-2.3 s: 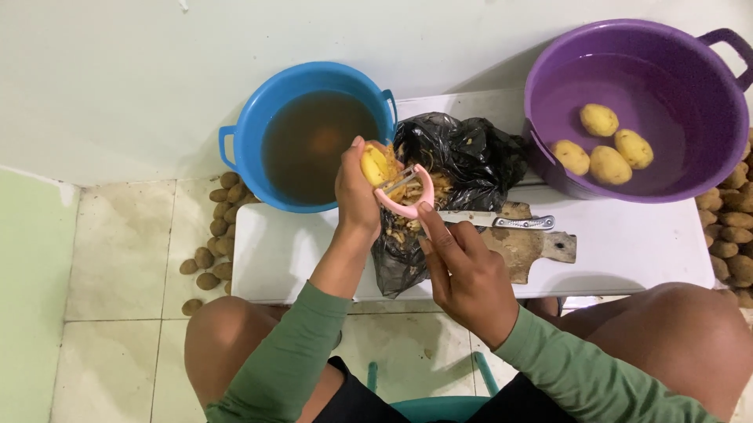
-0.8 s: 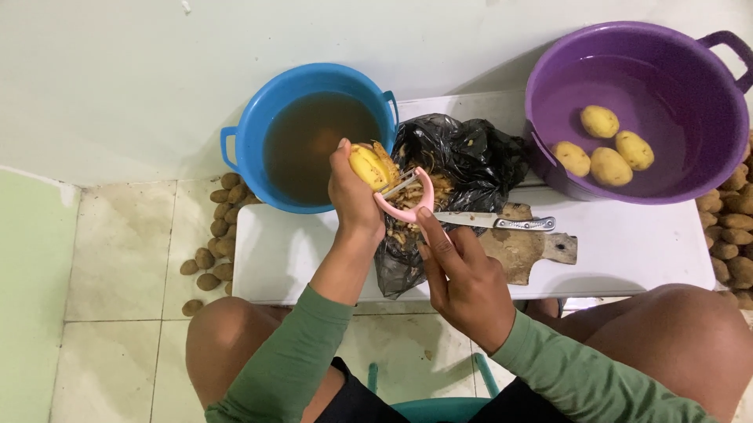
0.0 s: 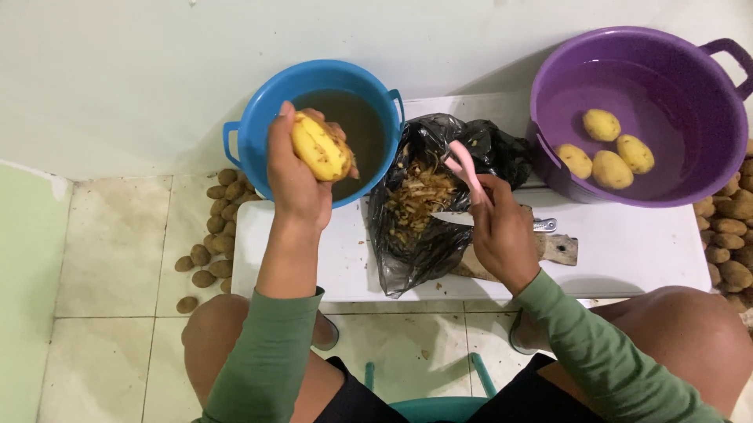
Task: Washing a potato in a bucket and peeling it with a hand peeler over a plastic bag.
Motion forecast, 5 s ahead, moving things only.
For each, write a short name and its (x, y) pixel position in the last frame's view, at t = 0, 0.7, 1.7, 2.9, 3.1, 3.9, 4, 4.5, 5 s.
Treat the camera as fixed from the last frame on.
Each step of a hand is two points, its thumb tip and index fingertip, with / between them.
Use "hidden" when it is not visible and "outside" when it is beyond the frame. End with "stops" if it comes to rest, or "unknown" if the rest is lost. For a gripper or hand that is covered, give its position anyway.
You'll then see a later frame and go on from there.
partly peeled yellow potato: (320, 147) (321, 167) (393, 171) (386, 159) (378, 158) (372, 151) (392, 157) (396, 160) (418, 183)
pink hand peeler: (466, 172) (457, 173) (428, 168) (418, 187) (413, 193) (474, 186) (478, 179) (467, 169) (454, 178)
left hand: (287, 108)/(323, 117) (294, 131)/(320, 136) (363, 144)/(393, 140) (345, 136)/(385, 138) (336, 135)/(377, 139) (385, 126)/(376, 126) (428, 161)/(396, 137) (400, 138)/(391, 129) (405, 154)/(430, 148)
right hand: (482, 200)/(480, 178) (471, 197)/(471, 173) (449, 202)/(438, 168) (437, 229)/(425, 187) (432, 236)/(419, 192) (484, 211)/(480, 179) (492, 207)/(491, 170) (483, 197)/(489, 164) (470, 211)/(469, 176)

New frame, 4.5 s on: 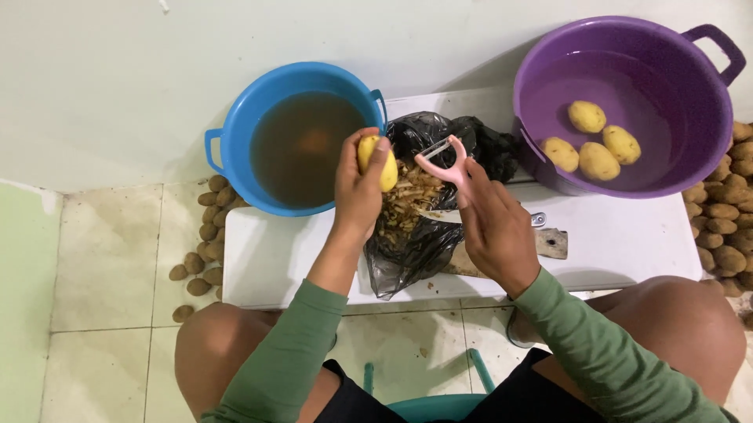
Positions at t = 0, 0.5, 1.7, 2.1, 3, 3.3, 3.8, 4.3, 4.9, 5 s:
partly peeled yellow potato: (378, 162) (402, 184) (405, 179) (403, 172) (394, 169) (389, 168) (383, 168) (378, 164) (385, 167) (386, 170)
pink hand peeler: (449, 168) (437, 178) (421, 182) (419, 182) (413, 184) (410, 190) (406, 193) (403, 196) (408, 194) (410, 195)
left hand: (380, 140)/(372, 131) (387, 156)/(413, 148) (383, 158)/(410, 145) (379, 149)/(408, 140) (369, 141)/(400, 140) (361, 150)/(387, 142) (352, 149)/(383, 143) (350, 140)/(383, 135) (357, 135)/(402, 138) (360, 135)/(404, 144)
right hand: (467, 196)/(471, 162) (454, 211)/(452, 175) (433, 220)/(431, 182) (430, 224)/(428, 182) (426, 227)/(423, 185) (424, 233)/(420, 191) (420, 239)/(416, 196) (418, 241)/(414, 199) (421, 237)/(417, 196) (423, 236)/(420, 196)

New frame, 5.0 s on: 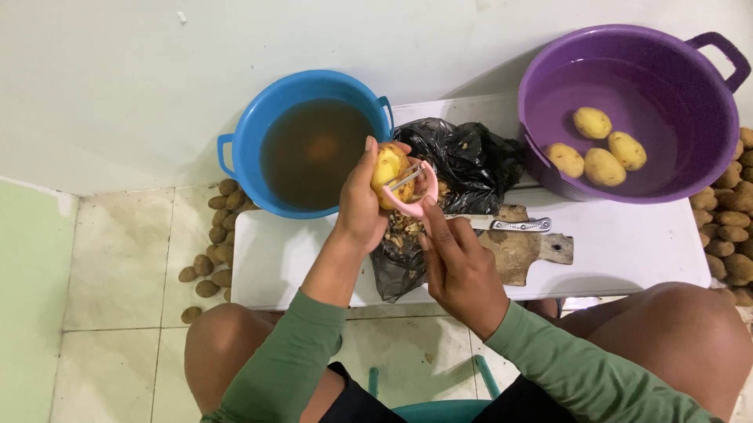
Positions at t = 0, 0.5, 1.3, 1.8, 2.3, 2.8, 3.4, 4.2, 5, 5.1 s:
partly peeled yellow potato: (392, 174) (394, 178) (388, 172) (387, 171) (385, 168) (383, 166) (381, 172) (338, 155) (373, 164) (379, 163)
pink hand peeler: (415, 199) (410, 199) (408, 199) (409, 201) (408, 201) (409, 202) (405, 204) (426, 205) (444, 169) (422, 184)
left hand: (367, 140)/(409, 149) (371, 144)/(406, 164) (369, 140)/(403, 154) (369, 139)/(404, 154) (367, 138)/(400, 151) (366, 136)/(395, 147) (368, 138)/(400, 155) (299, 120)/(344, 125) (338, 136)/(375, 132) (350, 138)/(380, 136)
right hand: (428, 239)/(425, 199) (425, 239)/(417, 199) (423, 243)/(417, 200) (424, 244)/(417, 203) (423, 247)/(416, 205) (425, 247)/(418, 204) (424, 248)/(411, 207) (438, 239)/(436, 197) (457, 207)/(466, 168) (443, 222)/(444, 178)

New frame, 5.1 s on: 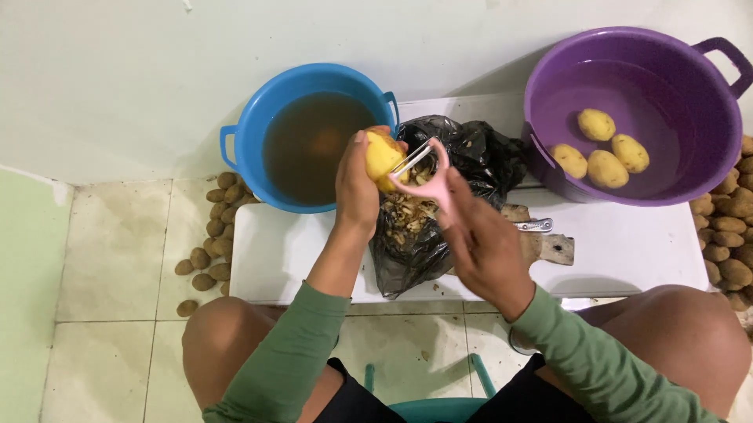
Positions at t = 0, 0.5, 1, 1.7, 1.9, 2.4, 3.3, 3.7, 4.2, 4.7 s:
partly peeled yellow potato: (385, 160) (387, 158) (375, 158) (354, 142) (380, 152) (409, 169) (403, 172) (381, 156) (377, 152) (401, 167)
pink hand peeler: (428, 181) (418, 193) (413, 194) (440, 191) (441, 191) (450, 169) (428, 182) (413, 196) (430, 197) (458, 166)
left hand: (357, 133)/(386, 132) (365, 136)/(389, 130) (346, 138)/(375, 138) (321, 113)/(345, 102) (351, 123)/(379, 116) (395, 148)/(415, 133) (382, 141)/(410, 150) (347, 131)/(383, 135) (352, 121)/(380, 120) (376, 145)/(403, 132)
right hand: (448, 220)/(451, 176) (436, 230)/(426, 191) (432, 233)/(424, 192) (454, 225)/(456, 184) (456, 216)/(453, 189) (471, 200)/(477, 169) (435, 225)/(434, 182) (423, 242)/(421, 199) (445, 232)/(439, 195) (475, 205)/(470, 169)

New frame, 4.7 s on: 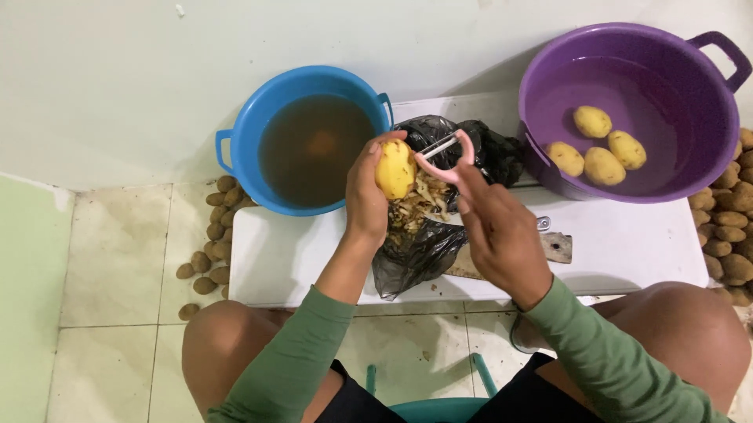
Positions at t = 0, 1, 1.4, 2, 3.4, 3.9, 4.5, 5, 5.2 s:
partly peeled yellow potato: (395, 168) (400, 172) (383, 161) (393, 168) (398, 156) (428, 168) (424, 161) (405, 161) (414, 172)
pink hand peeler: (452, 166) (426, 183) (417, 195) (422, 189) (474, 157) (461, 171) (455, 177) (468, 168) (450, 183)
left hand: (369, 146)/(397, 133) (371, 142)/(409, 140) (349, 136)/(395, 134) (360, 135)/(401, 134) (398, 158)/(398, 124) (447, 192)/(427, 132) (443, 188)/(420, 129) (383, 152)/(405, 128) (397, 161)/(418, 146)
right hand: (469, 205)/(464, 168) (444, 222)/(435, 182) (434, 238)/(426, 198) (439, 230)/(432, 188) (479, 192)/(489, 150) (466, 207)/(471, 165) (464, 214)/(467, 173) (479, 201)/(484, 150) (465, 217)/(460, 178)

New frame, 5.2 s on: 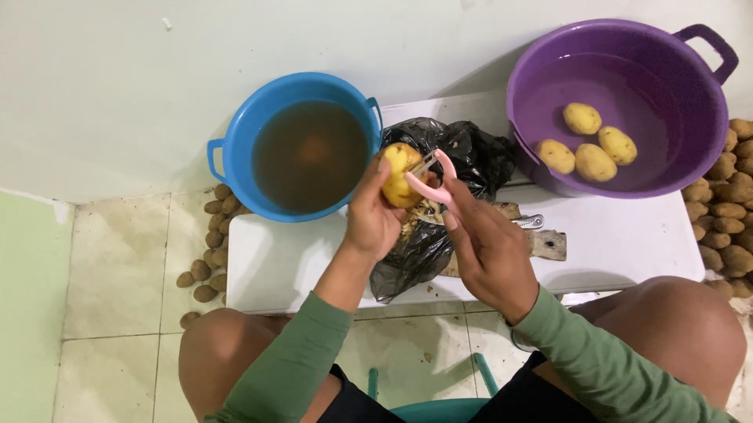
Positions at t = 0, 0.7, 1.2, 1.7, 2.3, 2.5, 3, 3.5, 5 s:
partly peeled yellow potato: (402, 175) (405, 190) (400, 184) (382, 174) (402, 173) (398, 180) (383, 176) (360, 170) (400, 182)
pink hand peeler: (437, 186) (433, 183) (417, 195) (409, 201) (424, 184) (413, 192) (402, 197) (395, 208) (422, 186)
left hand: (384, 166)/(406, 149) (383, 159)/(412, 164) (378, 158)/(406, 171) (354, 151)/(387, 162) (370, 156)/(406, 154) (365, 155)/(399, 151) (353, 157)/(386, 159) (327, 152)/(361, 152) (375, 159)/(402, 150)
right hand: (453, 219)/(447, 181) (453, 209)/(442, 172) (434, 229)/(426, 191) (426, 236)/(418, 197) (438, 219)/(432, 180) (427, 226)/(420, 189) (419, 232)/(412, 193) (412, 247)/(403, 205) (439, 223)/(434, 183)

